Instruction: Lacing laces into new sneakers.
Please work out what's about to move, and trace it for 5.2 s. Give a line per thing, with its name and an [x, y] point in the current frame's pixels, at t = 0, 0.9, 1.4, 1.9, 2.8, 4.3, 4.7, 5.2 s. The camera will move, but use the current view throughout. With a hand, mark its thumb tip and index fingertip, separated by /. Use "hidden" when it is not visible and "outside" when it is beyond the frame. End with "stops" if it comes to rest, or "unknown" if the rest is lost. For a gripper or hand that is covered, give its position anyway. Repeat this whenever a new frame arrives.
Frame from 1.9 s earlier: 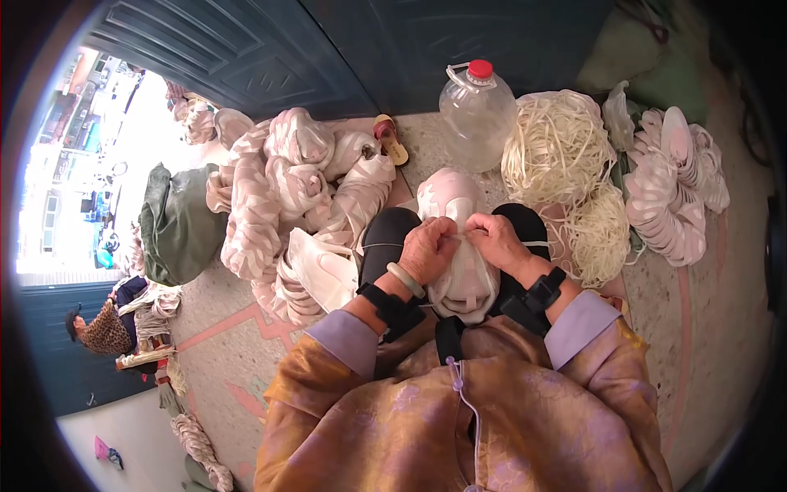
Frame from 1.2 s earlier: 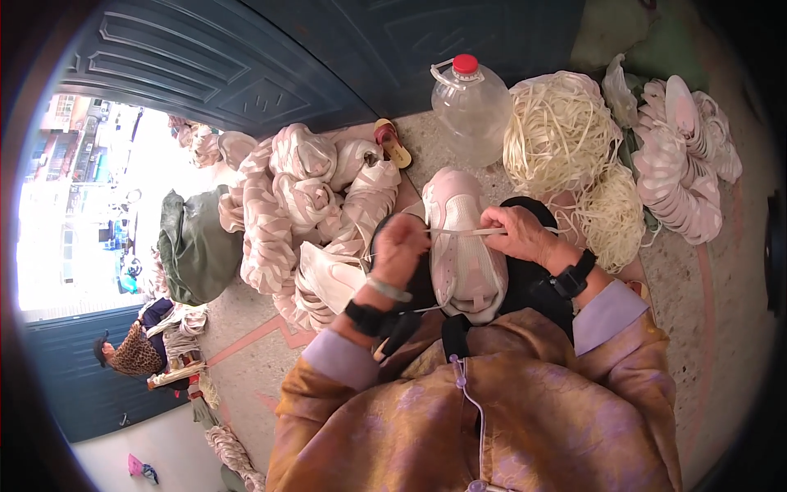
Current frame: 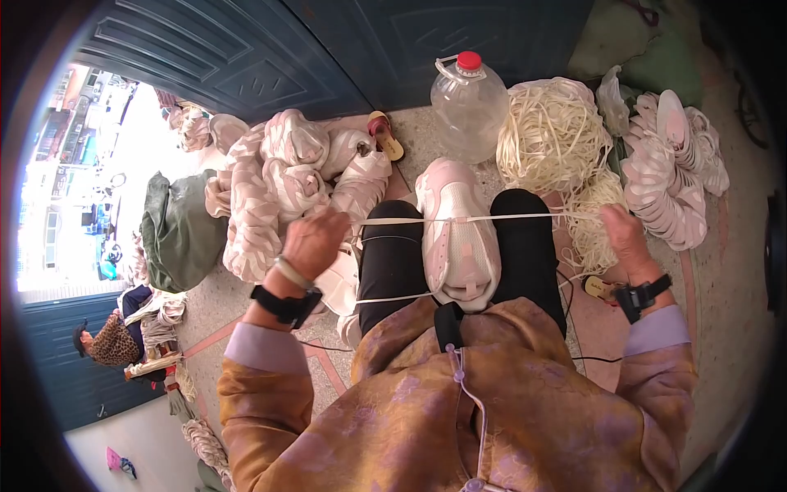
left hand: [336, 228]/[343, 225] [138, 225]/[139, 219] [95, 235]/[100, 228] [251, 244]/[247, 247] [431, 222]/[434, 229] [436, 221]/[432, 220] [445, 236]/[429, 215] [438, 239]/[432, 219]

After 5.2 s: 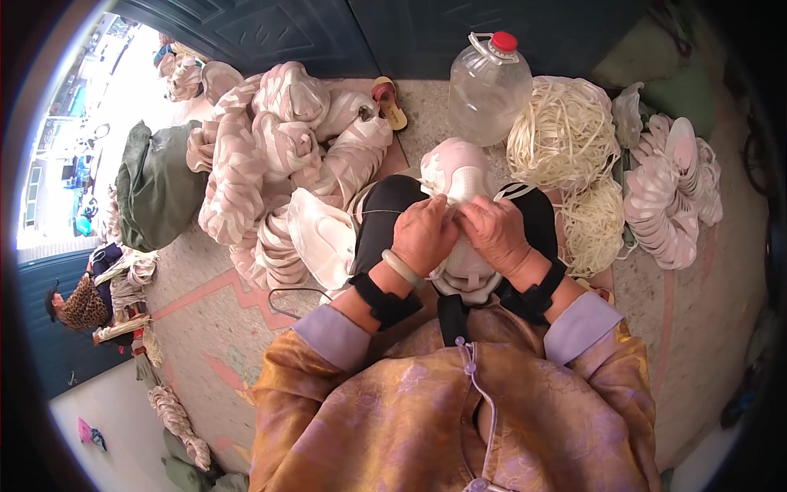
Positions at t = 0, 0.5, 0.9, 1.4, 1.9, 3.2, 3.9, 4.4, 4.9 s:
flat white shoelace: [457, 204] [454, 204] [468, 214] [473, 207] [484, 213] [478, 222] [493, 219] [497, 205] [493, 215]
left hand: [449, 221]/[445, 198] [446, 217]/[451, 211] [450, 224]/[453, 208] [445, 208]/[444, 190] [462, 208]/[465, 192] [458, 199]/[451, 178] [481, 221]/[476, 172] [483, 223]/[489, 214] [483, 226]/[477, 221]
right hand: [463, 219]/[465, 212] [460, 214]/[461, 213] [569, 272]/[573, 276] [581, 276]/[582, 274] [500, 238]/[507, 227] [539, 261]/[547, 231] [501, 231]/[502, 216] [499, 211]/[490, 211] [492, 230]/[499, 214]

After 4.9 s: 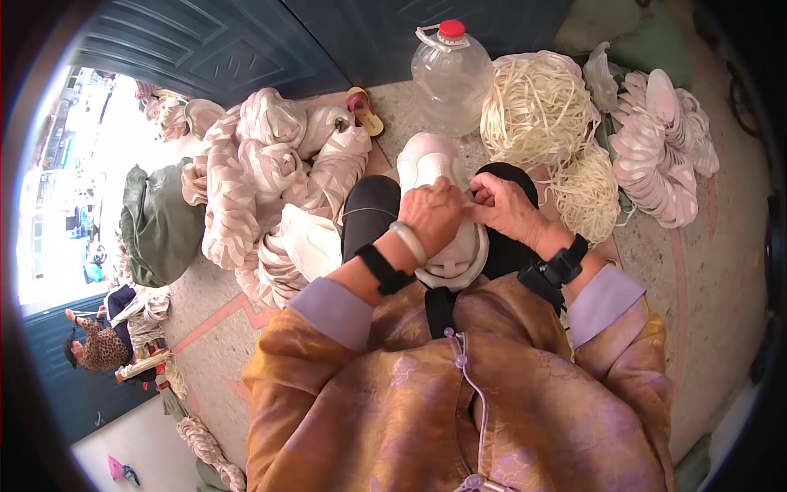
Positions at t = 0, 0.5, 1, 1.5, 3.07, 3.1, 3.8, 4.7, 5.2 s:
flat white shoelace: [465, 197] [437, 196] [438, 196] [446, 194] [440, 201] [439, 201] [439, 205] [449, 201] [451, 206]
left hand: [457, 209]/[450, 205] [236, 305]/[233, 306] [162, 295]/[168, 292] [105, 278]/[111, 282] [164, 316]/[173, 319] [161, 320]/[170, 323] [134, 341]/[143, 347] unknown
right hand: [466, 212]/[472, 196] [460, 215]/[470, 209] [464, 196]/[472, 193] [468, 182]/[464, 180] [471, 178]/[463, 181] [468, 178]/[459, 179] [465, 240]/[475, 212] [475, 196]/[477, 190] [458, 195]/[468, 194]

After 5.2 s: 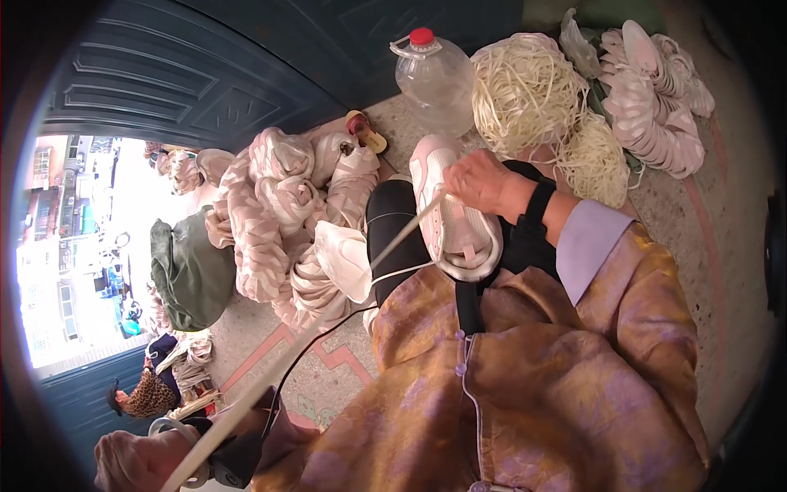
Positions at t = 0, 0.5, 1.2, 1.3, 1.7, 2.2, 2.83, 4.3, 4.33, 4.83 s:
flat white shoelace: [440, 197] [442, 198] [444, 197] [444, 198] [444, 198] [445, 199] [467, 194] [458, 189] [458, 189] [468, 183]
left hand: [95, 457]/[105, 461] [95, 392]/[112, 408] [203, 352]/[205, 345] [206, 350]/[208, 347] [200, 344]/[205, 344] [373, 207]/[379, 205] [461, 197]/[464, 205] [375, 208]/[382, 212] [375, 208]/[381, 211] [404, 206]/[407, 206]
right hand: [455, 190]/[465, 187] [474, 208]/[482, 198] [686, 243]/[685, 240] [697, 245]/[697, 243] [709, 256]/[709, 251] [526, 210]/[515, 204] [474, 201]/[464, 194] unknown

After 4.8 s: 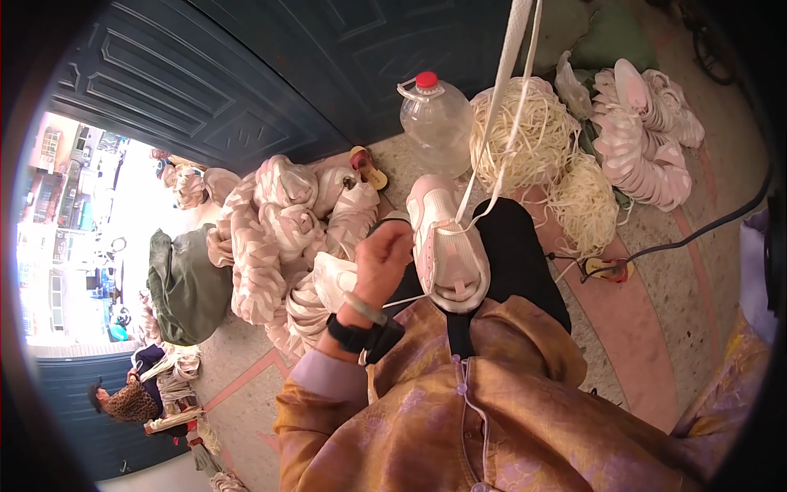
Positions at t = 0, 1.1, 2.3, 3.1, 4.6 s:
flat white shoelace: [464, 216] [466, 221] [460, 221] [450, 216] [438, 226]
left hand: [408, 236]/[411, 236] [431, 222]/[426, 220] [425, 219]/[415, 222] [423, 212]/[418, 218] [488, 278]/[477, 284]
right hand: [670, 13]/[646, 3] [703, 58]/[687, 49] [700, 59]/[686, 53] [697, 55]/[682, 50] [459, 222]/[461, 214]

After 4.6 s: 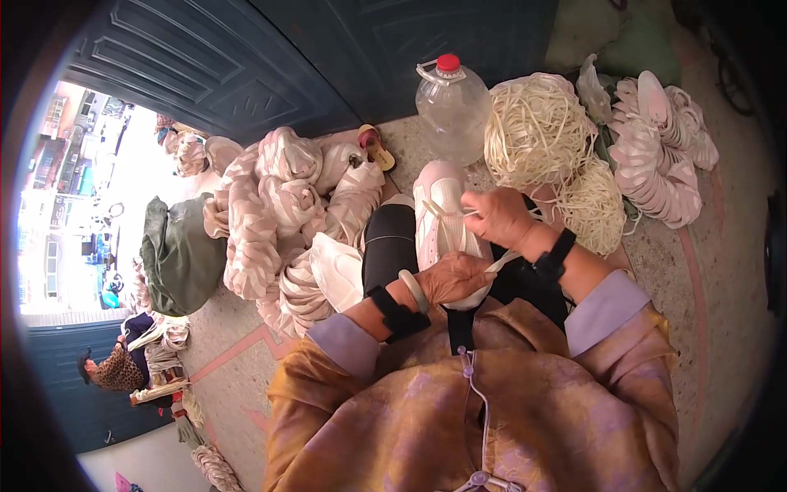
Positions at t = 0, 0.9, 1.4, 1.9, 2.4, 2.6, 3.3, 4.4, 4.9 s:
flat white shoelace: [448, 215] [451, 214] [451, 214] [452, 213] [455, 213] [455, 213] [448, 216] [442, 233] [446, 230]
left hand: [495, 276]/[482, 280] [498, 271]/[486, 279] [495, 271]/[483, 279] [493, 272]/[483, 282] [492, 272]/[482, 282] [488, 268]/[481, 283] [504, 304]/[504, 314] [440, 277]/[443, 266] [447, 277]/[453, 272]
right hand: [470, 213]/[473, 204] [467, 209]/[466, 203] [469, 201]/[471, 208] [461, 208]/[468, 211] [468, 199]/[472, 202] [456, 185]/[464, 191] [441, 199]/[461, 196] [436, 212]/[453, 208] [461, 208]/[468, 204]

